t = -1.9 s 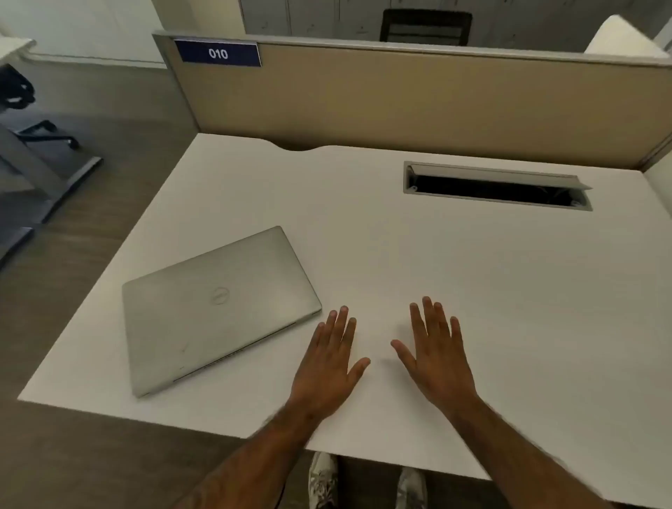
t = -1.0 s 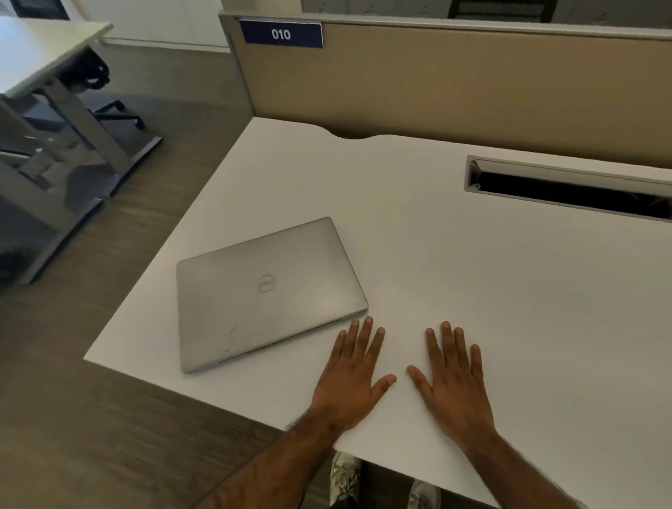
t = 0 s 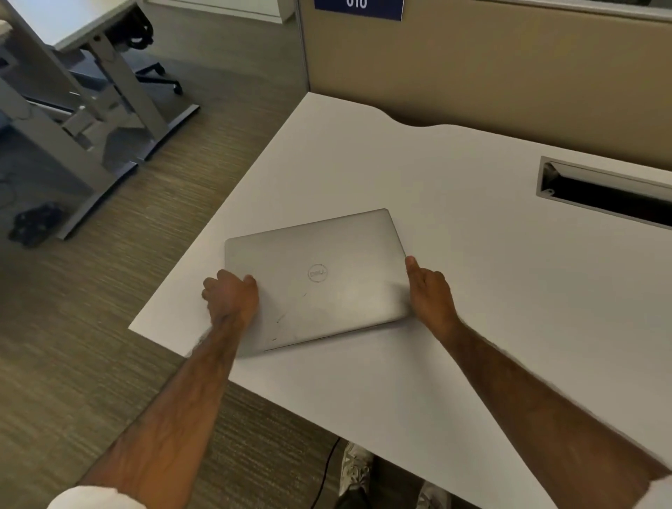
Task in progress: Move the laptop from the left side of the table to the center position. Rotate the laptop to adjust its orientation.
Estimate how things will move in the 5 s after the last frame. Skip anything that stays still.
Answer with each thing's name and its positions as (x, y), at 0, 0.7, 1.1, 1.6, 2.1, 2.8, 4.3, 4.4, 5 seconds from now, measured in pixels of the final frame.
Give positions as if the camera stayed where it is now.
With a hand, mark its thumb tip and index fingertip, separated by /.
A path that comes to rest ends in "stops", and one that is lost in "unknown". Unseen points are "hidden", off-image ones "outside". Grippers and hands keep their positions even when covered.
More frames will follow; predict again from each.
silver Dell laptop: (318, 276) (322, 276) (363, 279) (491, 299) (603, 314) (612, 317) (649, 345) (650, 346) (648, 340)
left hand: (247, 277)/(226, 282) (253, 277)/(228, 282) (291, 275)/(265, 275) (402, 278)/(371, 269) (492, 281)/(460, 270) (518, 269)/(494, 241) (533, 348)/(504, 331) (544, 362)/(510, 345) (579, 403)/(558, 402)
right hand: (411, 258)/(413, 293) (402, 291)/(414, 294) (443, 302)/(460, 302) (576, 343)/(599, 348) outside outside outside outside (668, 320)/outside

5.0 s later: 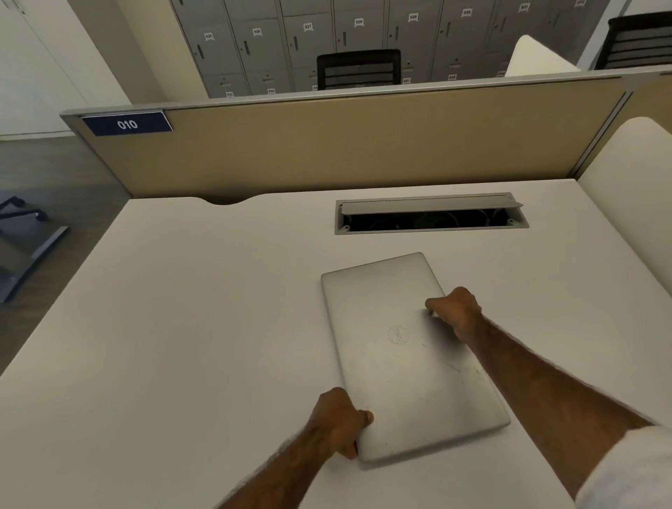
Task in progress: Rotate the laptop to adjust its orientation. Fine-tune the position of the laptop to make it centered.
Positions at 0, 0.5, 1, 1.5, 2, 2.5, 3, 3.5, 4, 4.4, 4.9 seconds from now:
silver Dell laptop: (398, 338) (398, 338) (398, 340) (392, 341) (382, 332) (383, 319) (401, 320) (412, 319) stops
left hand: (371, 416)/(354, 423) (338, 280)/(327, 264) (366, 277)/(357, 258) (356, 276)/(349, 269) (317, 296)/(307, 296) (309, 312)/(298, 315) (325, 322)/(313, 323) (336, 325)/(323, 326) (342, 329)/(330, 328) stops
right hand: (429, 309)/(440, 313) (499, 404)/(517, 409) (436, 427)/(433, 438) (436, 428)/(439, 435) (450, 372)/(455, 371) (443, 321)/(454, 324) (459, 309)/(474, 315) (467, 304)/(491, 305) (475, 305)/(495, 304) (474, 308)/(497, 306) (473, 311)/(496, 310)

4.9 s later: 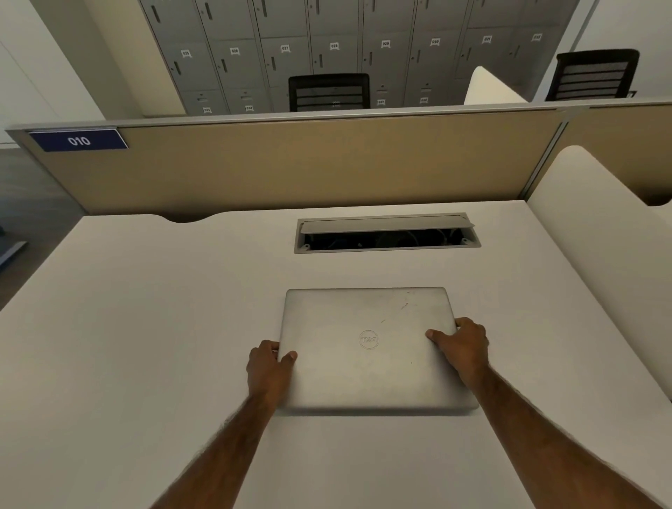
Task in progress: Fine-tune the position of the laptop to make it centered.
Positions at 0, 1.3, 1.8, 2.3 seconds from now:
left hand: (292, 352)/(281, 350) (293, 354)/(280, 352) (300, 369)/(276, 341) (307, 348)/(297, 319)
right hand: (425, 331)/(449, 328) (432, 335)/(455, 329) (424, 352)/(449, 324) (415, 356)/(432, 341)

